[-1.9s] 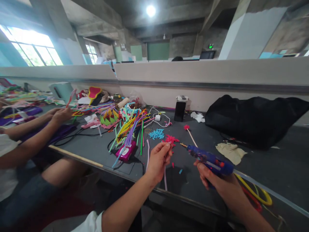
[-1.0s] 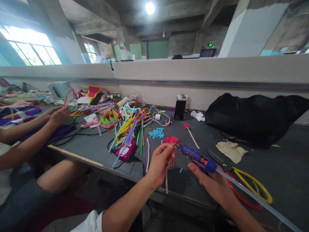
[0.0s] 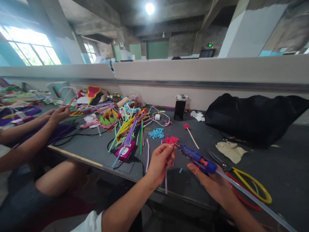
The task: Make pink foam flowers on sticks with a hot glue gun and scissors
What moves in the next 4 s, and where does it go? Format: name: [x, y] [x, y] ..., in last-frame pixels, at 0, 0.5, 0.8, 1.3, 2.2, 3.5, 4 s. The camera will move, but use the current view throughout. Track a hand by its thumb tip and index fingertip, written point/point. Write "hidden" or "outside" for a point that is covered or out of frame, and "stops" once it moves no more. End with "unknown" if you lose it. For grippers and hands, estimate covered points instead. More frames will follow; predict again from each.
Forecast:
blue hot glue gun: [199, 160] [200, 161] [202, 164] [193, 160] [192, 168] stops
small pink petal: [173, 164] [173, 164] [173, 164] [173, 164] hidden [185, 151] [186, 150]
left hand: [174, 144]/[176, 149] [174, 145]/[177, 149] [173, 144]/[175, 149] [169, 142]/[170, 146] [171, 142]/[173, 147] [175, 146]/[177, 150] [177, 147]/[179, 151]
right hand: [189, 164]/[194, 173] [190, 165]/[195, 173] [191, 166]/[195, 167] [198, 166]/[199, 160] [176, 164]/[173, 167] [186, 149]/[183, 144] [188, 147]/[185, 144]

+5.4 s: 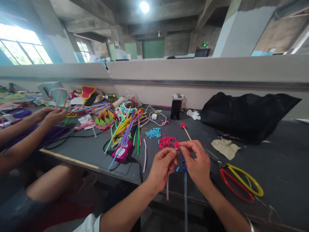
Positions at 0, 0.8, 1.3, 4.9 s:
pink flower on a pale pink stem: [176, 147] [176, 147] [176, 146] [171, 141]
left hand: [178, 149]/[178, 154] [178, 150]/[178, 155] [177, 149]/[176, 154] [173, 145]/[175, 148]
right hand: [183, 147]/[180, 147] [183, 148]/[180, 148] [182, 147]/[182, 140] unknown

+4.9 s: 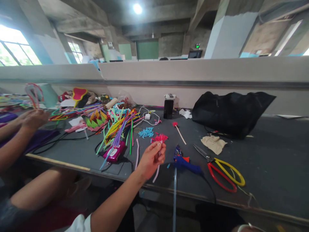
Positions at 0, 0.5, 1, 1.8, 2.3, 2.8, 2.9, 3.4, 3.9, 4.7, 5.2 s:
blue hot glue gun: [182, 161] [182, 161] [182, 161] [190, 150] [181, 154] [181, 153] [181, 154] [178, 154] [177, 154] [177, 156] [177, 164]
pink flower on a pale pink stem: [161, 140] [162, 141] [158, 138] [156, 139] [159, 141] [159, 142] [159, 142] [160, 142] [160, 142] [155, 139] [146, 136]
left hand: [162, 144]/[164, 147] [162, 144]/[164, 147] [158, 142]/[160, 145] [157, 142]/[157, 145] [160, 144]/[161, 147] [161, 144]/[162, 148] [161, 145]/[162, 148] [161, 145]/[162, 148] [161, 145]/[162, 148] [156, 142]/[156, 145] [147, 139]/[148, 141]

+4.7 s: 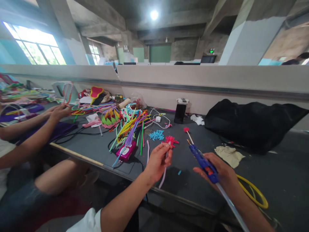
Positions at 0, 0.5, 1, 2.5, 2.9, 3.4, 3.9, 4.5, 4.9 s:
blue hot glue gun: [204, 163] [197, 171] stops
pink flower on a pale pink stem: [170, 142] [161, 138] [167, 140] [176, 147] [177, 146] [176, 146] [177, 147] [174, 146] [174, 146]
small pink petal: hidden [171, 153] hidden [179, 146] [179, 146] [178, 146] [179, 147] hidden hidden
left hand: [171, 145]/[170, 148] [162, 141]/[162, 143] [167, 143]/[166, 146] [177, 149]/[176, 154] [178, 150]/[176, 154] [179, 151]/[176, 154] [179, 151]/[176, 154] [176, 149]/[176, 153] [175, 148]/[177, 152]
right hand: [198, 169]/[201, 163] [203, 176]/[199, 168] [173, 154]/[170, 154] [183, 148]/[181, 147] [183, 147]/[181, 147] [183, 148]/[182, 147] [182, 148]/[182, 147] [192, 147]/[192, 145] [198, 153]/[197, 152]

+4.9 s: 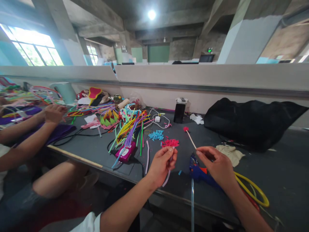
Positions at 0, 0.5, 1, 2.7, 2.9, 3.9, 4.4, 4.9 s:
blue hot glue gun: [197, 171] [196, 169] [197, 171] [197, 157] [194, 159] [191, 161] stops
left hand: [175, 149]/[177, 152] [171, 147]/[172, 151] stops
right hand: [198, 152]/[197, 152] [198, 174]/[197, 165] [205, 182]/[200, 168] [198, 169]/[195, 162] [193, 170]/[190, 164] [188, 173]/[191, 172] [188, 171]/[193, 173] [189, 174]/[188, 170]

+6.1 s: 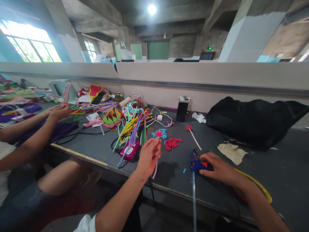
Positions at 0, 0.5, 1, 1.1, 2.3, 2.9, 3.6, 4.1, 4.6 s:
pink flower on a pale pink stem: [159, 136] [160, 137] [167, 138] [169, 139] [176, 143] [176, 142] [176, 143] stops
left hand: [159, 139]/[161, 142] [161, 140]/[161, 143] [167, 141]/[167, 144] [170, 142]/[170, 146] [178, 146]/[177, 149] [177, 145]/[176, 148] [178, 145]/[176, 149] [181, 147]/[179, 151] [181, 148]/[179, 151]
right hand: [200, 168]/[200, 162] [164, 141]/[165, 138] [174, 139]/[172, 138] [178, 141]/[176, 139] [183, 148]/[180, 144] [185, 149]/[182, 144] [187, 144]/[186, 140] [186, 145]/[182, 142] [185, 146]/[181, 142]

